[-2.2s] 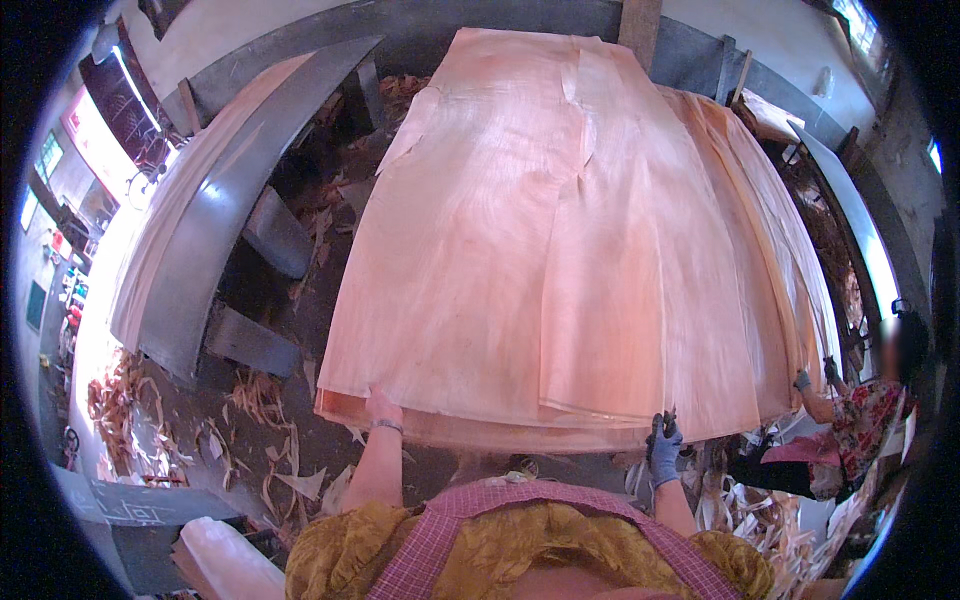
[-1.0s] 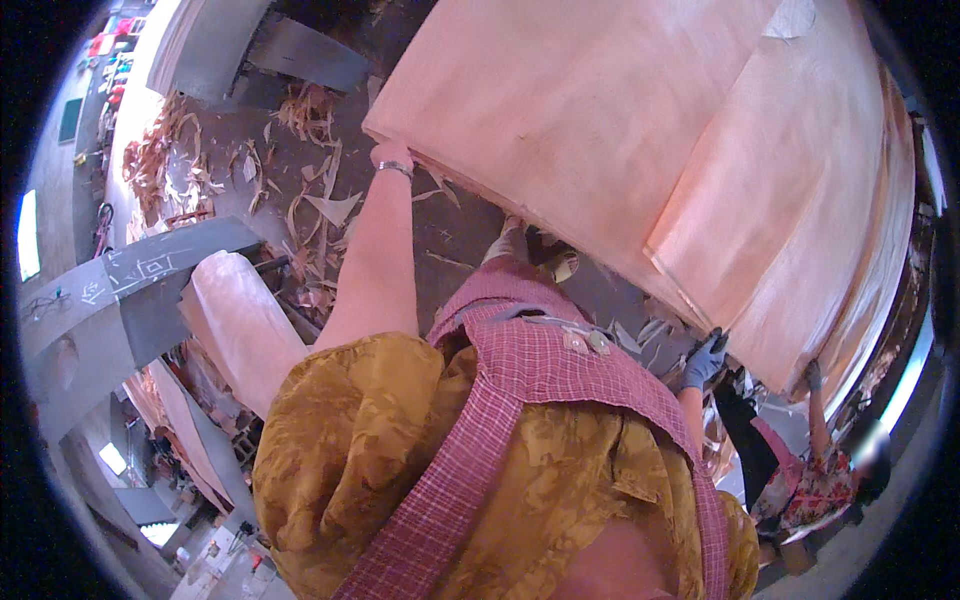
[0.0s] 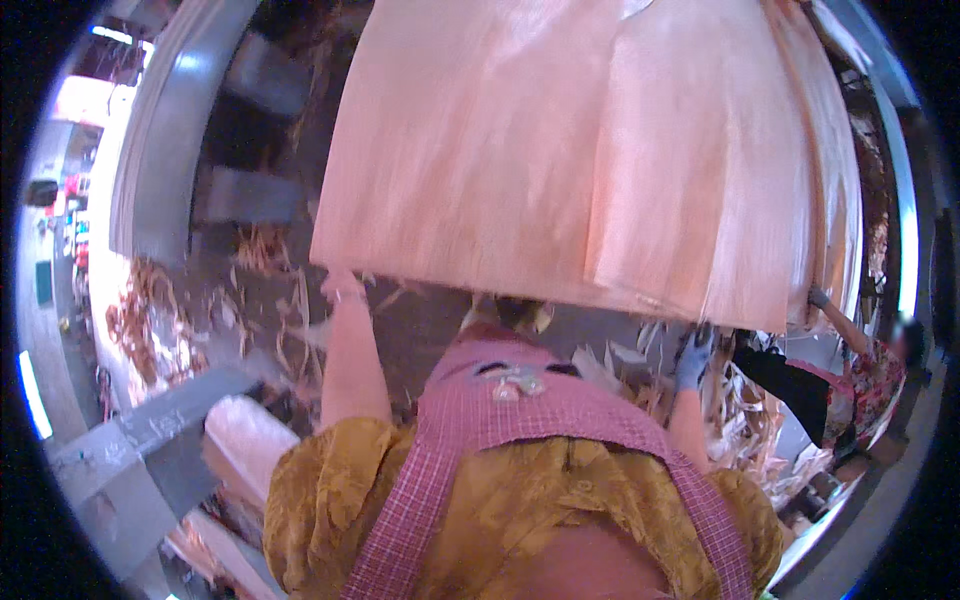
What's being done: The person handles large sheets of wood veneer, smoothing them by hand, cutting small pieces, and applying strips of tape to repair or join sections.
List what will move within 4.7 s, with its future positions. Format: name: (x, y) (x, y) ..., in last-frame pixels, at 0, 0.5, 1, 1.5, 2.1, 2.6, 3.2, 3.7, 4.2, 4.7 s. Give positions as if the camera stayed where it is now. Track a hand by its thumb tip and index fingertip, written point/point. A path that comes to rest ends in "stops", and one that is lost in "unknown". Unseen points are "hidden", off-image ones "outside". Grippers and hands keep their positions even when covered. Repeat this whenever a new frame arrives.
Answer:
large veneer sheet: (570, 142) (584, 76) (597, 84) (599, 84) (583, 66) (570, 60) stops
long bamboo stick: hidden hidden (740, 152) (776, 175) (788, 143) (748, 141) (693, 146) (661, 112) (447, 86) (284, 114)
small utility knife: hidden hidden hidden hidden hidden hidden hidden hidden (520, 272) (364, 254)
left hand: (348, 258)/(334, 262) (512, 265)/(514, 231) (503, 261)/(498, 225) (495, 258)/(493, 221) (487, 262)/(485, 226) (491, 268)/(483, 233) (496, 264)/(488, 225) (500, 298)/(493, 269) (303, 381)/(300, 376) unknown
right hand: (696, 331)/(710, 321) (669, 316)/(673, 318) (697, 327)/(692, 330) (754, 339)/(762, 337) (772, 308)/(773, 312) (737, 332)/(745, 330) (668, 386)/(664, 390) (644, 352)/(636, 357) (502, 273)/(497, 289) (350, 253)/(356, 266)

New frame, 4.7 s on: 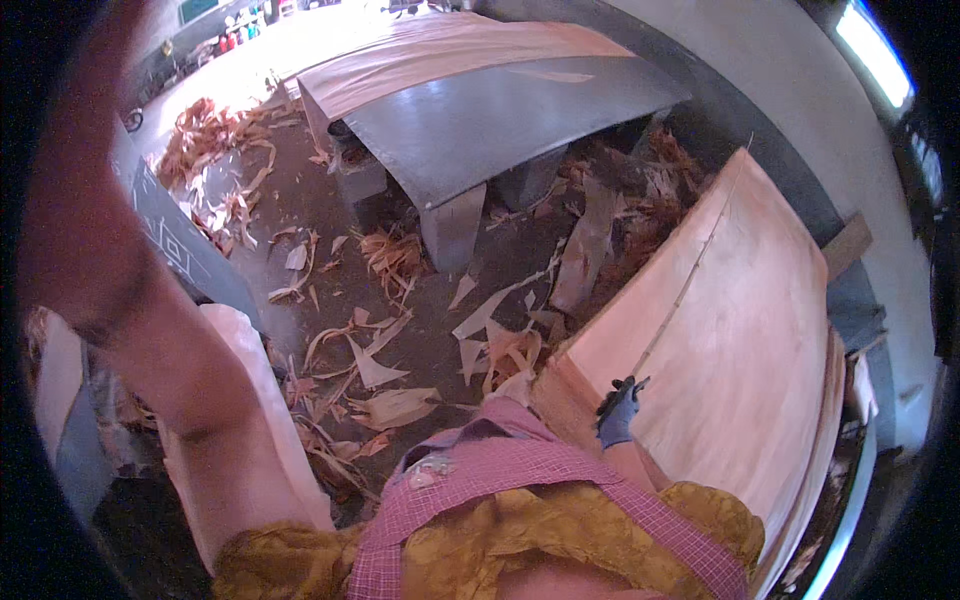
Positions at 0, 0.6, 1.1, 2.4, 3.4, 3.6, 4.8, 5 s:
large veneer sheet with a hole: (450, 63) (450, 63) (450, 63) (373, 36) (349, 28) (343, 26) (351, 35) (365, 41)
long bamboo stick: (690, 277) (551, 83) (409, 74) (345, 32) (287, 58) (288, 53) hidden hidden
small utility knife: (641, 384) (490, 216) (385, 115) hidden (306, 38) (304, 26) hidden hidden
left hand: (652, 597)/(794, 536) (274, 46)/(308, 10) (204, 18)/outside (302, 80)/(303, 83) (285, 69)/(287, 70) (288, 74)/(290, 70) (270, 62)/(278, 55) (292, 84)/(301, 80)
right hand: (633, 376)/(616, 384) (488, 191)/(481, 192) (375, 115)/(371, 124) (322, 58)/(337, 57) (301, 41)/(300, 46) (299, 31)/(297, 34) (312, 95)/(328, 103) (334, 108)/(348, 118)

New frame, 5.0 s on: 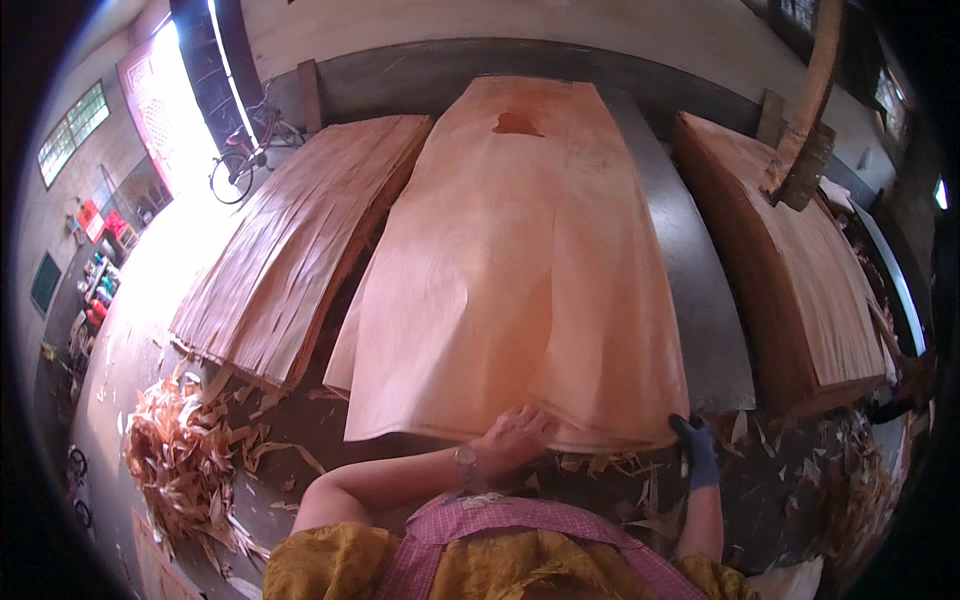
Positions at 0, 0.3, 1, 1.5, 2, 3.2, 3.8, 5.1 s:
large veneer sheet with a hole: (518, 270) (526, 224) (552, 209) (553, 229) (566, 230) (618, 275) (673, 202) (673, 202)
long bamboo stick: hidden hidden (678, 332) (652, 406) (699, 390) (647, 279) (548, 211) (548, 211)
small utility knife: hidden (687, 352) hidden hidden hidden hidden (733, 498) hidden
long torn veneer strip: hidden hidden hidden hidden hidden hidden (777, 316) (708, 289)
left hand: (542, 440)/(557, 423) (555, 373)/(558, 367) (555, 357)/(554, 353) (545, 384)/(547, 376) (552, 380)/(552, 376) (524, 388)/(532, 380) (674, 399)/(679, 377) (729, 268)/(713, 257)
right hand: (682, 418)/(684, 410) (678, 358)/(678, 363) (673, 368)/(676, 376) (647, 419)/(652, 426) (705, 405)/(703, 410) (652, 420)/(656, 417) (732, 501)/(729, 504) (712, 384)/(713, 384)

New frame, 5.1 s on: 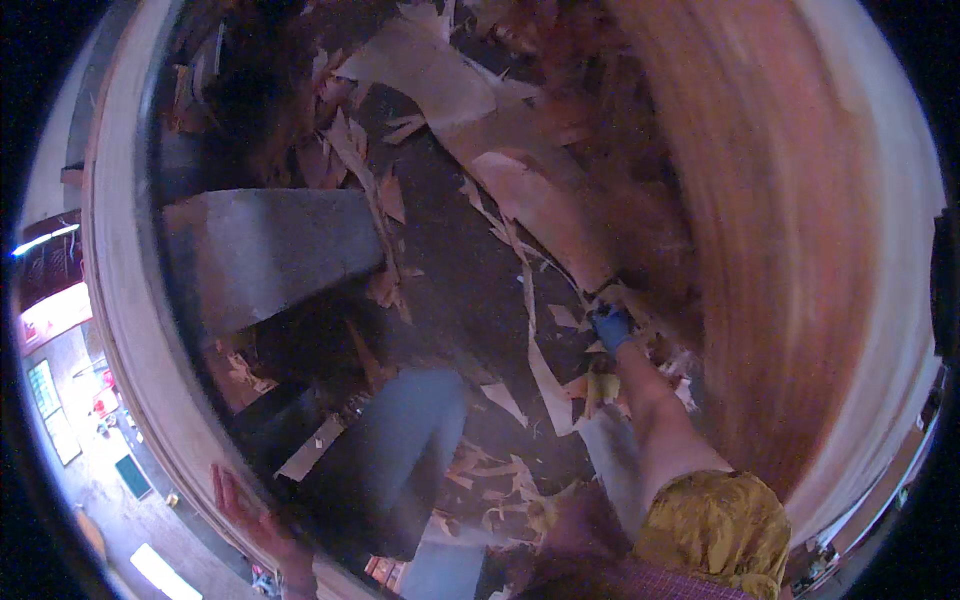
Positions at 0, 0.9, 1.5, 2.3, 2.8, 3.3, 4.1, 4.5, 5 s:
long torn veneer strip: (495, 157) (148, 85) hidden hidden hidden (39, 334) (53, 329) (147, 309) (105, 275)
small curled veneer offcut: hidden hidden hidden (101, 127) (215, 187) (215, 244) (251, 313) (329, 312) (329, 312)
left hand: (265, 510)/(225, 473) (301, 491)/(252, 458) unknown
right hand: (591, 319)/(598, 311) (541, 164)/(577, 137) unknown

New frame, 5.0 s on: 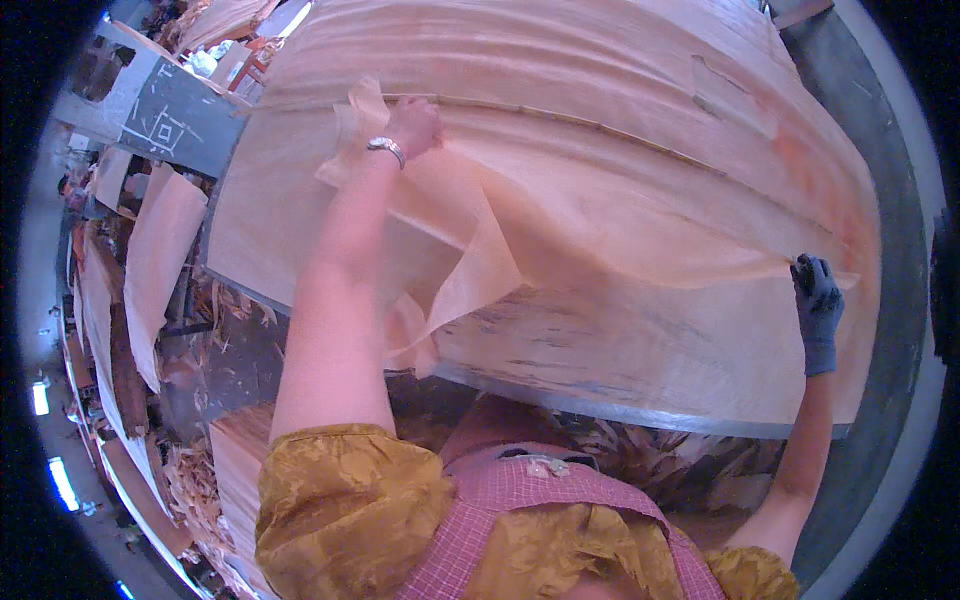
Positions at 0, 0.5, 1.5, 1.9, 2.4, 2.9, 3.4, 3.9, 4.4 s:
small utility knife: hidden hidden (717, 391) (702, 407) (714, 408) (468, 337) (451, 325) (490, 297) (632, 304)
long torn veneer strip: (547, 225) (534, 111) (573, 303) (575, 314) (506, 310) (443, 272) (441, 256) (456, 256) (528, 288)
left hand: (434, 139)/(442, 123) (376, 95)/(382, 80) (408, 321)/(412, 310) (401, 331)/(406, 320) (410, 339)/(416, 322) (455, 358)/(407, 315) (470, 349)/(428, 303) (508, 340)/(469, 289) (587, 342)/(587, 294)
right hand: (803, 269)/(807, 260) (802, 279)/(809, 263) (719, 403)/(721, 386) (706, 419)/(710, 402) (702, 414)/(715, 396) (488, 341)/(485, 330) (470, 329)/(459, 326) (507, 298)/(501, 295) (649, 311)/(648, 304)

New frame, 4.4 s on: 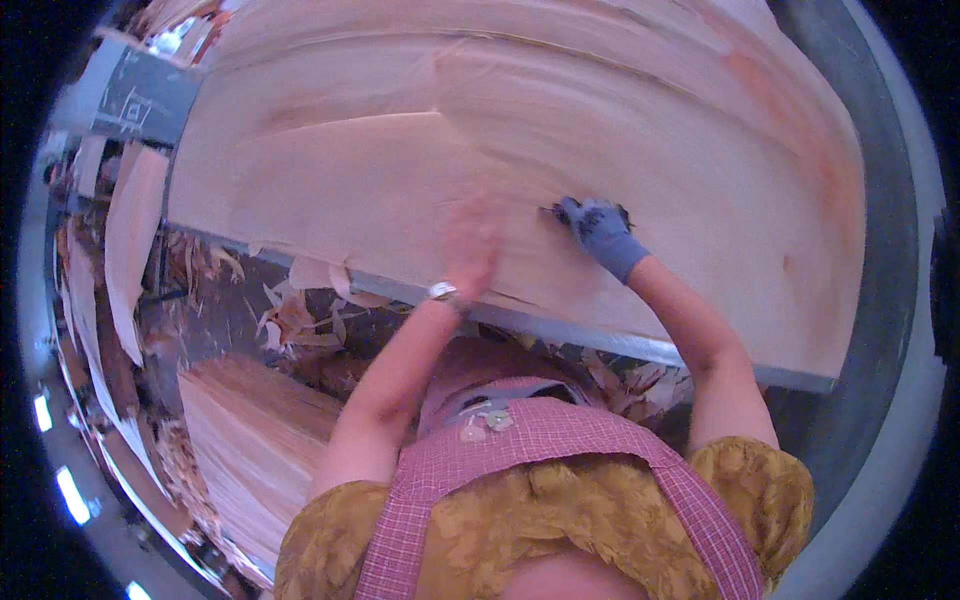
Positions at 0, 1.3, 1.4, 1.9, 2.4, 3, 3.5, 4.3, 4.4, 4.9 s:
small utility knife: (555, 211) (681, 329) (671, 332) (671, 401) (751, 273) (644, 169) (514, 239) (616, 122) (624, 103) (472, 223)
long torn veneer strip: (435, 195) (565, 252) (572, 252) (583, 258) (572, 256) (455, 151) (397, 112) (463, 87) (471, 79) (453, 104)
small curled veneer offcut: (319, 276) (319, 276) (319, 276) (319, 276) (319, 276) (319, 276) (319, 276) (342, 273) (343, 277) (332, 313)
left hand: (506, 252)/(496, 197) (646, 347)/(668, 338) (644, 346)/(668, 338) (645, 344)/(668, 341) (648, 357)/(672, 340) (592, 312)/(594, 303) (320, 151)/(322, 125) (340, 250)/(330, 219) (338, 254)/(328, 226) (297, 307)/(292, 305)
right hand: (575, 218)/(573, 211) (679, 352)/(687, 342) (668, 358)/(680, 345) (668, 409)/(676, 394) (719, 288)/(739, 273) (622, 192)/(617, 190) (527, 239)/(530, 228) (609, 135)/(612, 123) (617, 122)/(626, 108) (478, 222)/(480, 203)

